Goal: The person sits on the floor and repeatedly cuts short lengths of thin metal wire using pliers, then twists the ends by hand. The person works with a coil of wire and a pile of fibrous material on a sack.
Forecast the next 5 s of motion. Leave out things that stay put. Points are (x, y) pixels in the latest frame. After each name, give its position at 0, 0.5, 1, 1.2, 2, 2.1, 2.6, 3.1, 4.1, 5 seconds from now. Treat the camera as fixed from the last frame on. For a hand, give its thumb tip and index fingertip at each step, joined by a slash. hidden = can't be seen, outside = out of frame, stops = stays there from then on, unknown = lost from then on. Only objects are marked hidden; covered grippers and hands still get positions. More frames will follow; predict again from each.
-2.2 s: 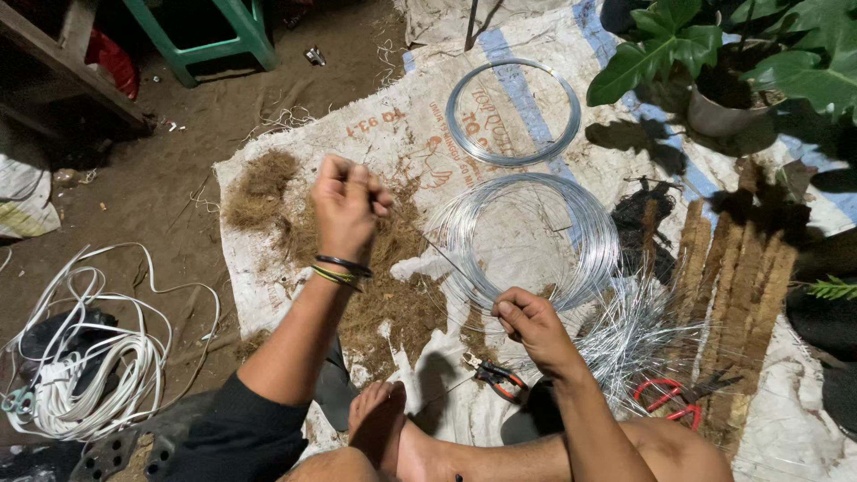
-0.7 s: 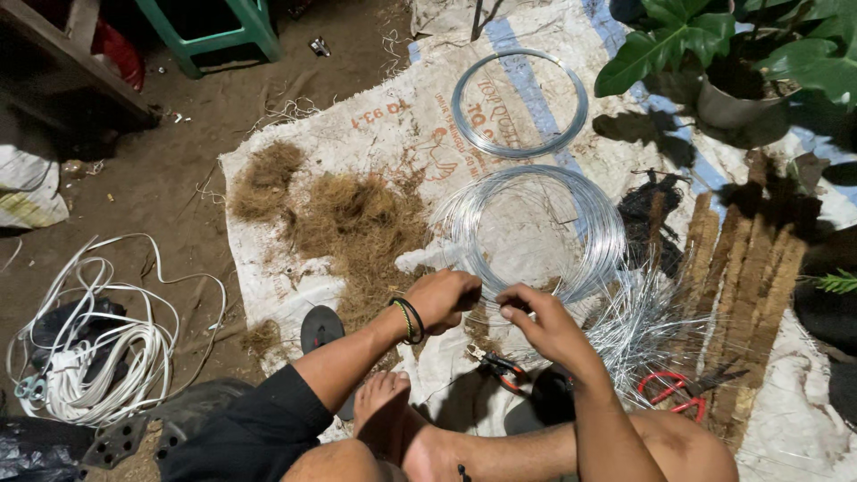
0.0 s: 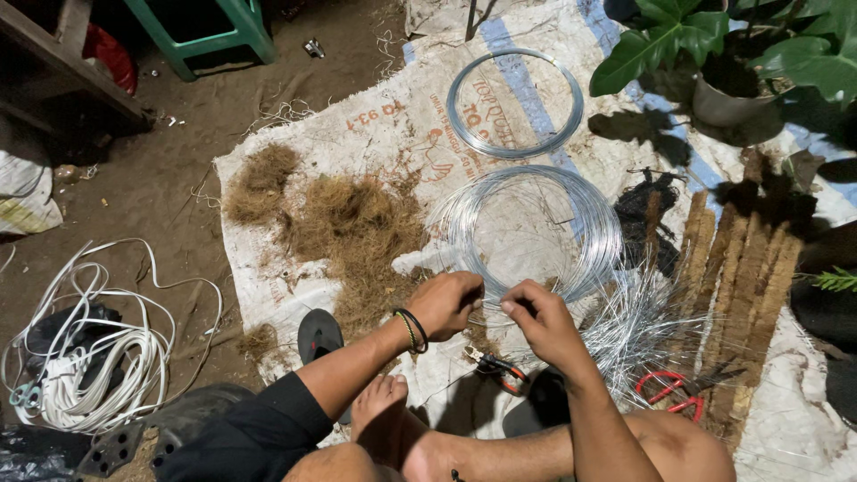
orange and black pliers: (498, 371) (498, 371) (498, 371) (498, 371) (498, 371) (498, 371) (498, 371) (498, 371) (480, 366) (473, 363)
thin metal wire strands: (490, 303) (508, 298) (523, 298) (524, 295) (458, 268) (447, 259) (425, 262) (462, 285) (445, 271) (441, 260)
left hand: (470, 304)/(470, 298) (503, 297)/(498, 304) (515, 306)/(513, 314) (515, 306)/(509, 312) (421, 214)/(425, 216) (392, 197)/(393, 201) (327, 192)/(327, 196) (334, 209)/(293, 185) (445, 269)/(445, 272) (437, 256)/(442, 257)
right hand: (504, 307)/(504, 305) (523, 289)/(520, 288) (540, 288)/(521, 284) (544, 284)/(526, 288) (482, 304)/(479, 300) (482, 301)/(480, 301) (488, 303)/(485, 306) (486, 305)/(488, 307) (488, 379)/(493, 351) (469, 383)/(472, 367)

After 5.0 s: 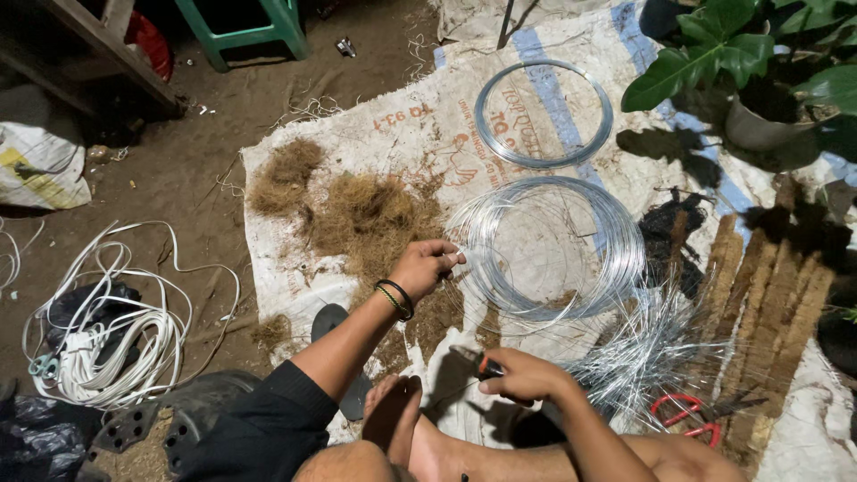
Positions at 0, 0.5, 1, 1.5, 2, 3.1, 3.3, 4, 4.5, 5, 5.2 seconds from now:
orange and black pliers: (489, 367) (499, 314) (497, 316) (504, 344) (493, 326) (494, 314) (492, 314) (478, 344) (493, 318) stops
thin metal wire strands: (461, 261) (482, 289) (482, 288) (479, 283) (477, 291) (480, 292) (480, 290) (476, 274) (477, 278) stops
left hand: (457, 257)/(462, 259) (479, 282)/(483, 288) (475, 277)/(481, 284) (467, 272)/(473, 278) (469, 281)/(472, 288) (479, 292)/(478, 295) (481, 288)/(480, 290) (477, 275)/(486, 267) (476, 279)/(478, 276) (482, 285)/(484, 281) (481, 285)/(485, 281)
right hand: (483, 387)/(485, 371) (488, 328)/(490, 317) (487, 325)/(486, 317) (507, 326)/(476, 322) (478, 331)/(477, 323) (481, 324)/(487, 306) (480, 325)/(484, 309) (485, 333)/(467, 334) (480, 327)/(479, 322) (483, 324)/(486, 310) (484, 323)/(489, 308)

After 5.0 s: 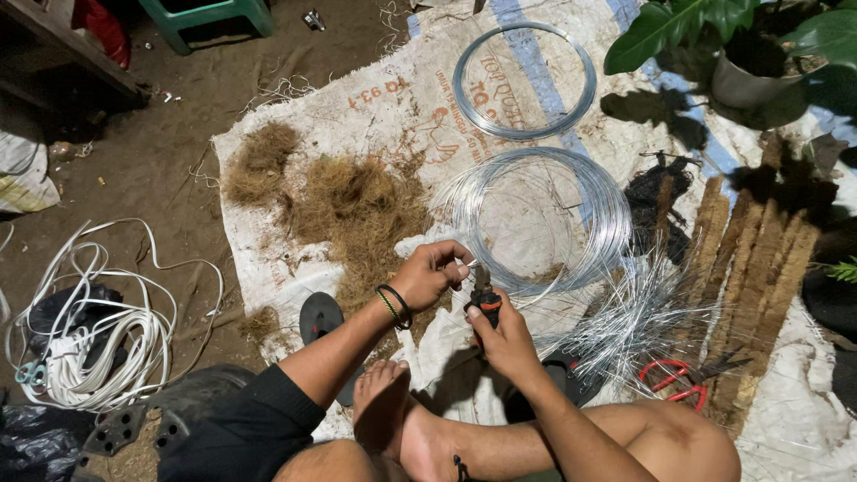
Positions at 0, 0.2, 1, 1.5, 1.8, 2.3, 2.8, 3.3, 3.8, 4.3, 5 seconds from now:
orange and black pliers: (485, 299) (486, 299) (484, 302) (481, 308) (480, 309) (479, 313) (478, 313) (481, 311) (478, 313) stops
thin metal wire strands: (469, 268) (469, 267) (466, 275) (463, 281) stops
left hand: (469, 271)/(471, 266) (468, 271)/(472, 266) (464, 278)/(470, 267) (459, 287)/(487, 278) stops
right hand: (472, 310)/(475, 296) (472, 309)/(478, 294) (470, 315)/(474, 307) (468, 321)/(471, 319) (467, 321)/(470, 317) (459, 326)/(464, 324) (467, 320)/(464, 327) (468, 319)/(462, 326) (465, 321)/(462, 321) (472, 326)/(463, 326) (471, 325)/(459, 337)

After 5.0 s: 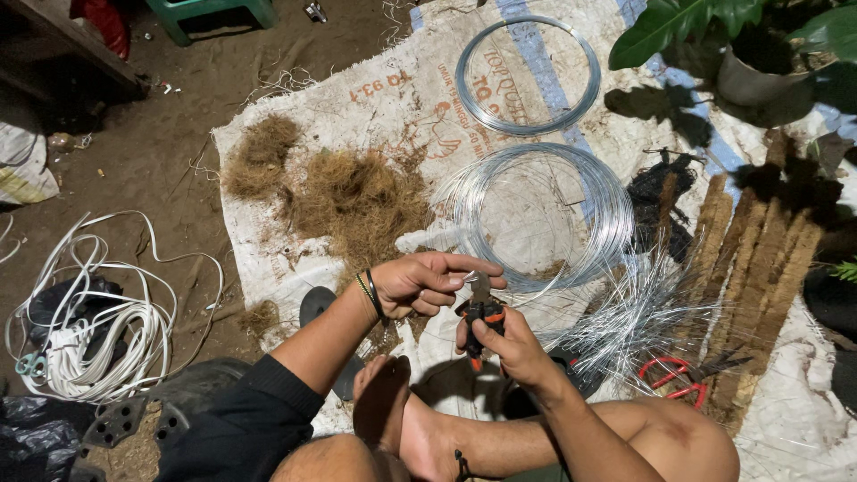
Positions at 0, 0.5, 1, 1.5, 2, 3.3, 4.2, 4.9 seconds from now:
orange and black pliers: (482, 315) (485, 317) (484, 322) (484, 328) (479, 331) (478, 343) stops
thin metal wire strands: (467, 280) (469, 279) (475, 290) (468, 282) (456, 274) (478, 281) (457, 282) (450, 283)
left hand: (460, 285)/(495, 273) (461, 287)/(497, 274) (468, 295)/(503, 284) (462, 291)/(497, 279) (453, 283)/(489, 268) (468, 286)/(490, 275) (464, 237)/(480, 243) (438, 218)/(457, 244)
right hand: (474, 322)/(461, 334) (471, 333)/(465, 337) (459, 343)/(463, 344) (472, 344)/(471, 348) (470, 336)/(450, 330) (498, 289)/(500, 274) (468, 309)/(462, 309) (470, 313)/(463, 315)

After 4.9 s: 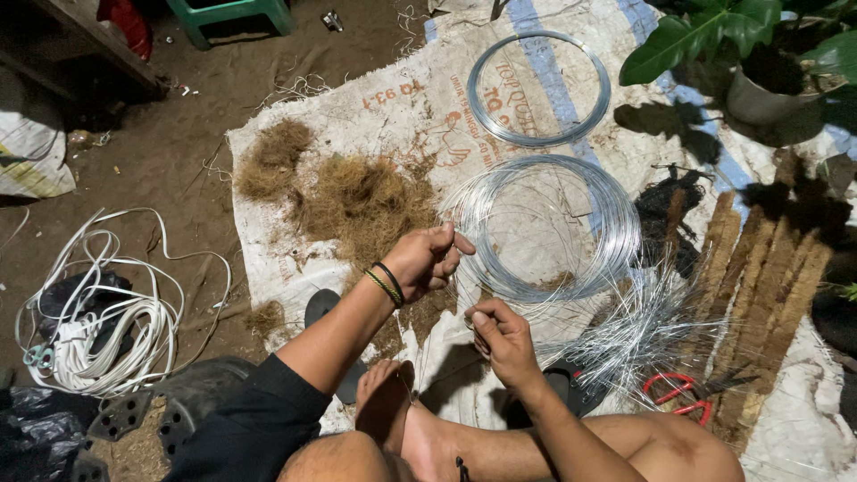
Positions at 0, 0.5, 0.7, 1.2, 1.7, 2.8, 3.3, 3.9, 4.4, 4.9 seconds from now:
thin metal wire strands: (458, 285) (450, 297) (448, 294) (473, 273) (482, 286) (475, 272) (474, 266) (488, 285) (483, 280) (472, 247)
left hand: (448, 221)/(466, 248) (443, 217)/(445, 227) (448, 224)/(447, 230) (468, 229)/(476, 223) (485, 266)/(487, 261) (457, 224)/(459, 222) (453, 222)/(446, 231) (483, 273)/(485, 264) (482, 247)/(486, 249) (471, 233)/(471, 240)
right hand: (477, 316)/(470, 318) (487, 306)/(476, 311) (468, 316)/(459, 311) (488, 303)/(466, 307) (478, 308)/(472, 312) (492, 302)/(474, 315) (494, 303)/(478, 320) (497, 301)/(482, 314) (476, 312)/(475, 319) (510, 292)/(512, 271)

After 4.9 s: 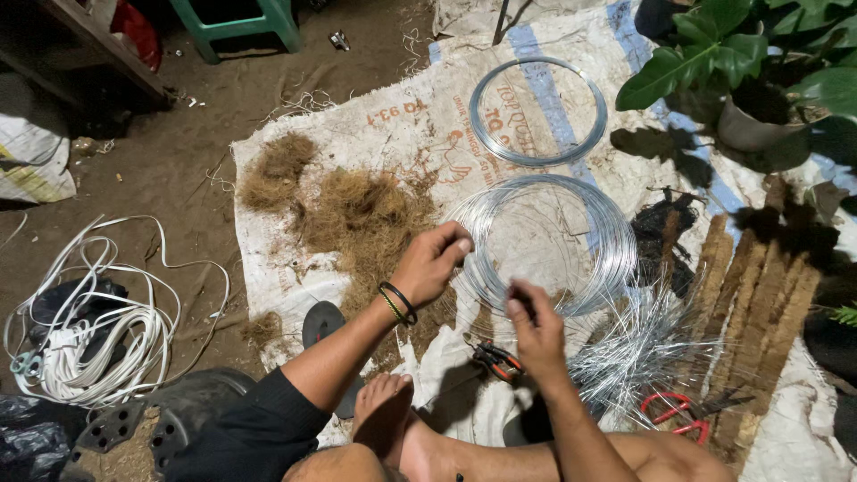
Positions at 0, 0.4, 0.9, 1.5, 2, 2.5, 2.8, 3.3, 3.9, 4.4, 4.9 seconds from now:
thin metal wire strands: (471, 258) (494, 284) (494, 286) (490, 284) (498, 302) (504, 300) (500, 293) (495, 292) (490, 286) (455, 268) (424, 270)
left hand: (470, 244)/(469, 251) (493, 281)/(486, 284) (494, 283)/(490, 283) (491, 287)/(486, 286) (500, 307)/(489, 298) (500, 305)/(495, 311) (498, 293)/(491, 298) (495, 292)/(491, 297) (502, 263)/(503, 263) (433, 208)/(434, 208) (341, 174)/(340, 174)
right hand: (507, 303)/(510, 282) (514, 307)/(529, 260) (493, 317)/(509, 269) (491, 320)/(496, 279) (503, 311)/(500, 293) (509, 304)/(508, 297) (506, 307)/(513, 282) (496, 312)/(503, 282) (470, 317)/(480, 275) (472, 309)/(467, 309) (471, 313)/(469, 316)

